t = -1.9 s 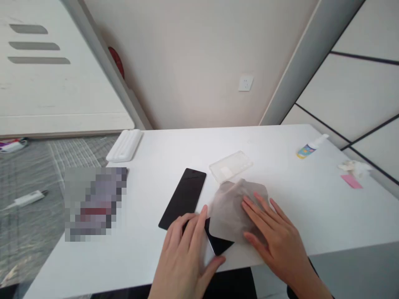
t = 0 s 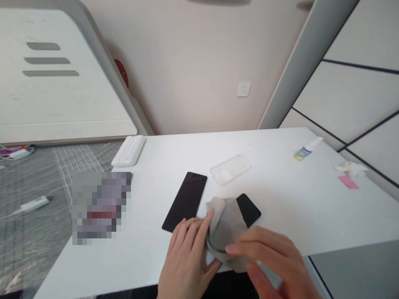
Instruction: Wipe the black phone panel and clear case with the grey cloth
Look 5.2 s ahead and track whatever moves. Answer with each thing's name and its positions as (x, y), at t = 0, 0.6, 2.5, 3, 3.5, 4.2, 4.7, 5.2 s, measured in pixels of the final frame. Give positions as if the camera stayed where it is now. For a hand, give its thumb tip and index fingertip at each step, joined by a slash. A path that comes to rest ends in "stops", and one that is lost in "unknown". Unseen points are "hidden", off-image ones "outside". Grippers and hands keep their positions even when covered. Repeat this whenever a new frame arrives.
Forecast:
grey cloth: (226, 229) (231, 220) hidden (228, 226) (221, 231) (234, 210) (225, 228) (225, 229)
black phone panel: (240, 218) (237, 233) (229, 235) (241, 213) (236, 216) (226, 231) (239, 212) (235, 214)
left hand: (209, 251)/(212, 215) (224, 252)/(210, 214) (224, 249)/(211, 211) (211, 248)/(210, 212) (215, 251)/(209, 211) (214, 245)/(206, 211) (213, 245)/(205, 211) (217, 245)/(206, 210)
right hand: (237, 261)/(220, 248) (222, 269)/(223, 219) unknown

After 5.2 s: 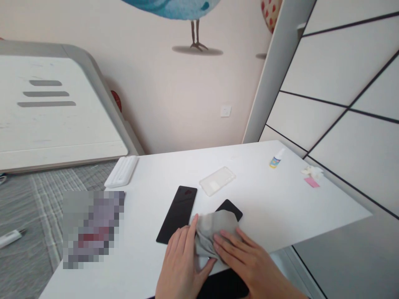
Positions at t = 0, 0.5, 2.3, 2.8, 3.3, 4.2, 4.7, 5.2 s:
grey cloth: (215, 233) (225, 221) hidden (219, 214) (210, 224) (253, 197) (261, 201) (261, 201)
black phone panel: (223, 219) (214, 236) hidden hidden (226, 217) hidden hidden (195, 208)
long black phone: (177, 214) (177, 214) (177, 214) (177, 214) (177, 214) hidden hidden (165, 201)
clear phone case: (217, 180) (217, 180) (217, 180) (217, 180) (217, 180) (217, 180) (221, 180) (223, 219)
right hand: (231, 292)/(222, 233) (223, 266)/(217, 226) unknown

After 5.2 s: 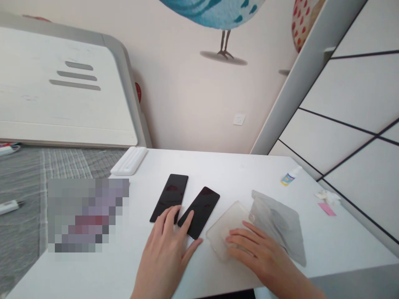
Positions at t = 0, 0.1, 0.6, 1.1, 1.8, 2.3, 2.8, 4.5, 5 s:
grey cloth: (279, 223) (279, 223) (281, 225) (227, 244) (237, 238) (234, 244) (227, 247) hidden hidden
clear phone case: (229, 231) (230, 231) (232, 234) (243, 241) (234, 254) (237, 245) (240, 236) hidden hidden
left hand: (193, 234)/(192, 213) (195, 238)/(194, 216) (222, 255)/(214, 226) (225, 278)/(215, 247) (229, 275)/(209, 221) (227, 277)/(211, 220) (228, 282)/(212, 222) unknown
right hand: (245, 249)/(231, 250) (257, 245)/(244, 240) (283, 215)/(274, 214) outside/(220, 252) (238, 266)/(228, 243) (241, 279)/(233, 249) outside/(227, 249) unknown

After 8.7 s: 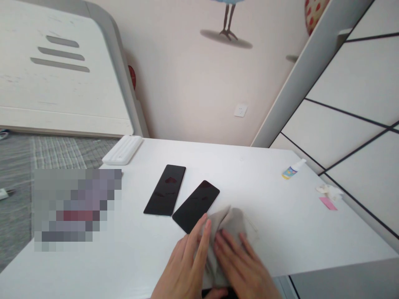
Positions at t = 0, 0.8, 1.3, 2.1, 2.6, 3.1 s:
grey cloth: (224, 241) (244, 233) (222, 243) (228, 242) (232, 239) (227, 240)
clear phone case: hidden (229, 252) (241, 231) (243, 230) (233, 243) (221, 259)
left hand: (206, 270)/(208, 223) (207, 259)/(211, 225) (198, 257)/(212, 225) (207, 268)/(215, 225) (219, 274)/(208, 222) (196, 258)/(196, 219)
right hand: (224, 273)/(221, 237) (227, 278)/(228, 236) (223, 281)/(218, 247) (226, 281)/(225, 242) (238, 265)/(242, 229) (235, 259)/(246, 221)

